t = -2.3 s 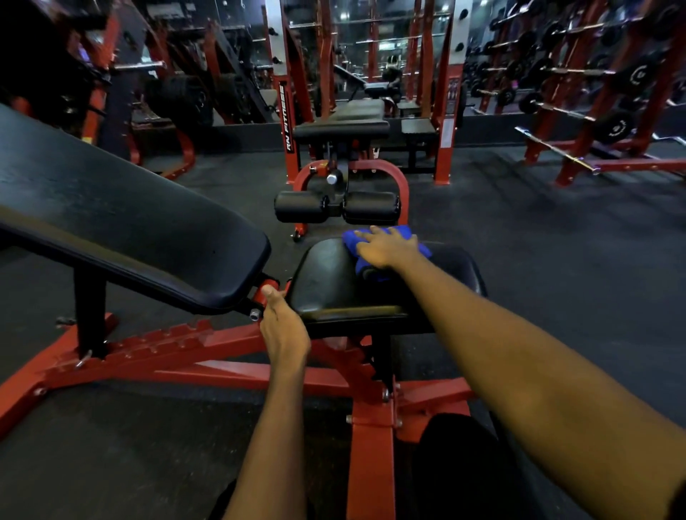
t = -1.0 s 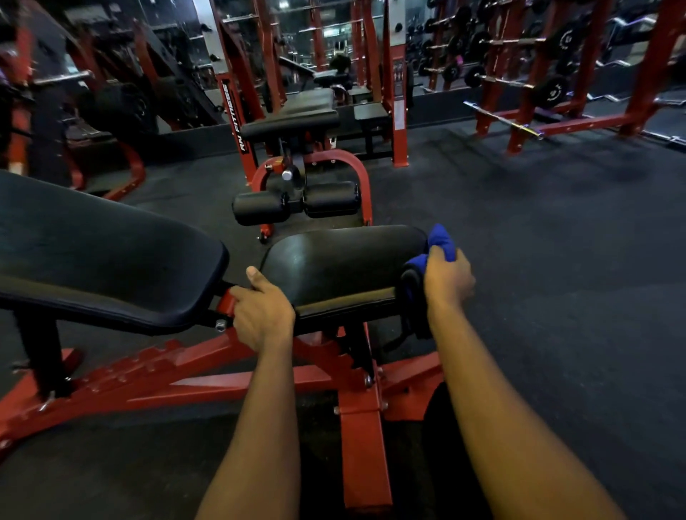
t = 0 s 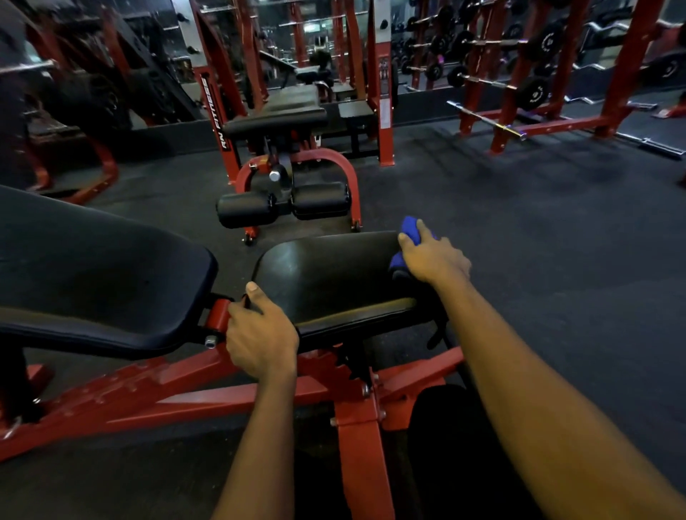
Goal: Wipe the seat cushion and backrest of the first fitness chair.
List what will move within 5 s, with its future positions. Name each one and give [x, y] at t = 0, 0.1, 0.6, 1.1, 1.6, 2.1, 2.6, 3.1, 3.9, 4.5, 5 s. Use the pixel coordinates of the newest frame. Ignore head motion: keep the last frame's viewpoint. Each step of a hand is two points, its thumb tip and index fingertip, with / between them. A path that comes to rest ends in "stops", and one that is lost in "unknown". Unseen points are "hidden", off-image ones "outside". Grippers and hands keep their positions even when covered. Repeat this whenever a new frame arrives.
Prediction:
blue cleaning cloth: [409, 253] [413, 254] [417, 252] [402, 242] [401, 234] [378, 233] [319, 240] [283, 247] [264, 272] [263, 282] [271, 331]
left hand: [244, 286]/[246, 308] [247, 284]/[248, 305] [245, 286]/[247, 304] [244, 288]/[254, 303] [242, 289]/[252, 306] [243, 287]/[264, 307] [242, 286]/[266, 307] [243, 290]/[265, 311] [191, 315]/[192, 316] [150, 336]/[91, 328] [147, 343]/[90, 331]
right hand: [405, 235]/[425, 223] [407, 244]/[425, 227] [417, 243]/[433, 234] [386, 231]/[384, 225] [378, 223]/[368, 233] [347, 232]/[351, 244] [301, 239]/[303, 243] [266, 246]/[272, 251] [240, 278]/[240, 270] [224, 301]/[225, 293] [229, 373]/[222, 351]

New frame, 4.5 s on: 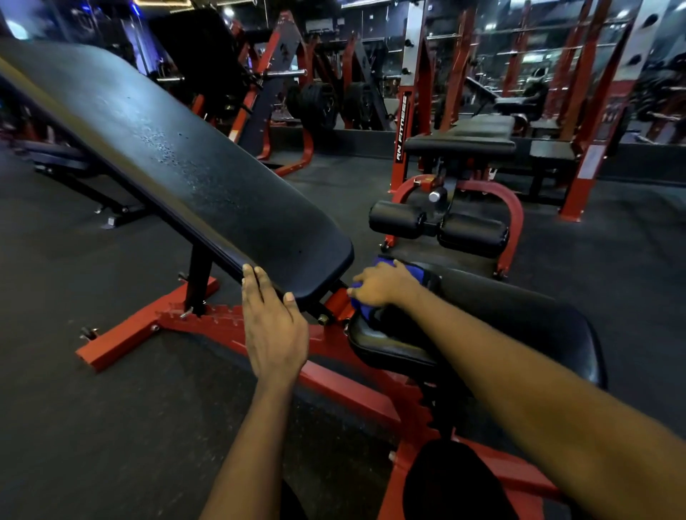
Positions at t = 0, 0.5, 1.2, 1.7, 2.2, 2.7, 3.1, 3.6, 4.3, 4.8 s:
blue cleaning cloth: [386, 289] [376, 337] [416, 356] [459, 352] [311, 252] [293, 256] [306, 254] [321, 236] [322, 243] [318, 227]
left hand: [287, 294]/[256, 269] [284, 298]/[255, 271] [278, 299]/[255, 274] [269, 299]/[252, 271] [191, 245]/[192, 228] [185, 208]/[156, 197] [197, 202]/[157, 201] [195, 204]/[160, 201] [193, 207]/[159, 201] [159, 187]/[135, 186]
right hand: [348, 291]/[351, 285] [328, 354]/[329, 333] [367, 349]/[380, 326] [442, 303]/[454, 308] [300, 218]/[304, 214] [267, 233]/[281, 211] [282, 234]/[295, 213] [301, 215]/[311, 199] [304, 221]/[314, 205] [296, 207]/[303, 191]

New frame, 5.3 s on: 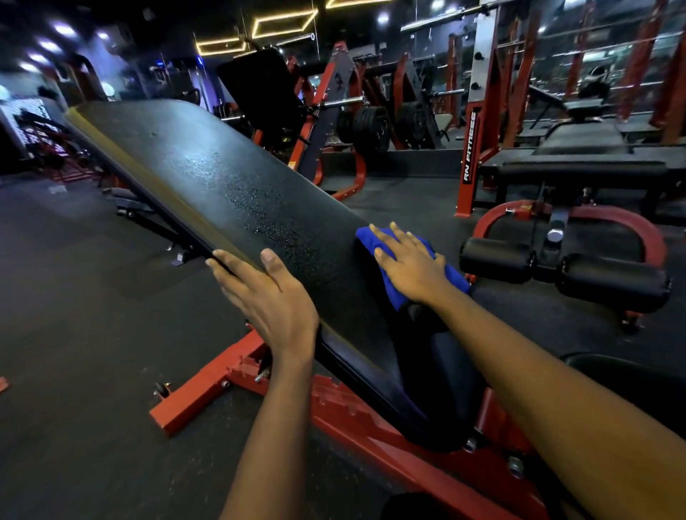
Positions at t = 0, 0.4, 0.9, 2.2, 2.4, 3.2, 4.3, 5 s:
blue cleaning cloth: [407, 268] [397, 263] [420, 318] [413, 357] [453, 311] [410, 356] [354, 289] [358, 233]
left hand: [263, 253]/[217, 253] [262, 253]/[217, 253] [258, 256]/[217, 253] [245, 276]/[220, 259] [261, 272]/[220, 261] [259, 278]/[224, 264] [204, 228]/[179, 228] [212, 228]/[182, 229]
right hand: [377, 249]/[373, 225] [367, 244]/[363, 221] [384, 306]/[374, 274] [373, 344]/[365, 302] [424, 287]/[431, 265] [369, 331]/[364, 293] [319, 279]/[305, 251] [323, 213]/[317, 198]

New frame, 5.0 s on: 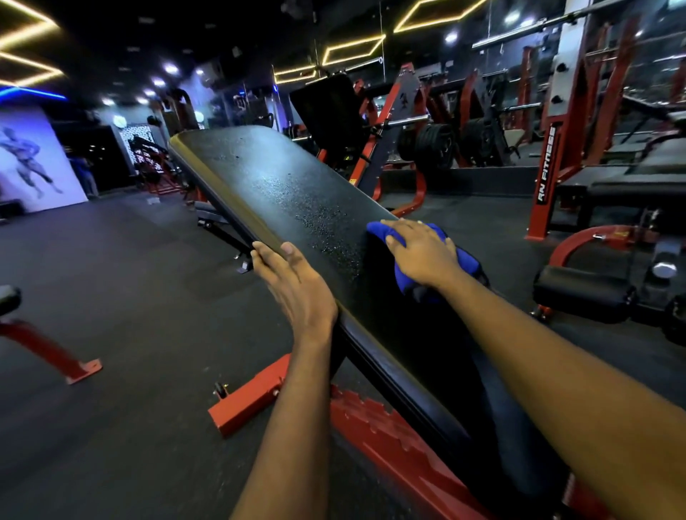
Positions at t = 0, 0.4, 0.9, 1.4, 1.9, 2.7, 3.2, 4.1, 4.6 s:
blue cleaning cloth: [423, 257] [417, 325] [368, 306] [372, 238] [427, 268] [419, 252] [422, 260] [539, 354] [492, 312]
left hand: [283, 246]/[255, 245] [269, 254]/[254, 246] [233, 261]/[252, 244] [265, 251]/[256, 244] [282, 254]/[254, 248] [284, 253]/[255, 246] [286, 258]/[256, 250] [318, 276]/[275, 271] [322, 274]/[277, 269]
right hand: [388, 235]/[382, 220] [379, 318]/[361, 285] [328, 300]/[312, 273] [341, 225]/[336, 206] [395, 254]/[388, 233] [387, 229]/[385, 215] [390, 241]/[385, 223] [537, 332]/[539, 315] [460, 287]/[455, 268]

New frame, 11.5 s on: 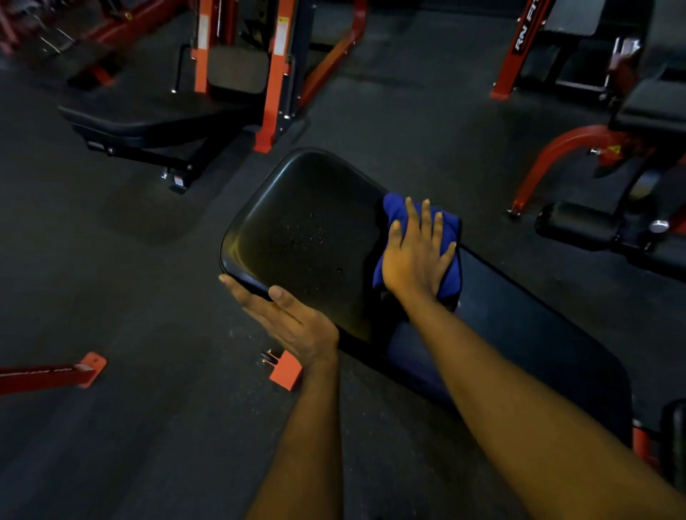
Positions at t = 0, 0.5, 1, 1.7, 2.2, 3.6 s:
blue cleaning cloth: [419, 249] [488, 311] [384, 300] [376, 250] [332, 220] [284, 202]
right hand: [398, 224]/[413, 201] [473, 289]/[490, 268] [358, 278]/[370, 247] [348, 243]/[359, 203] [303, 219]/[299, 181] [249, 186]/[260, 167]

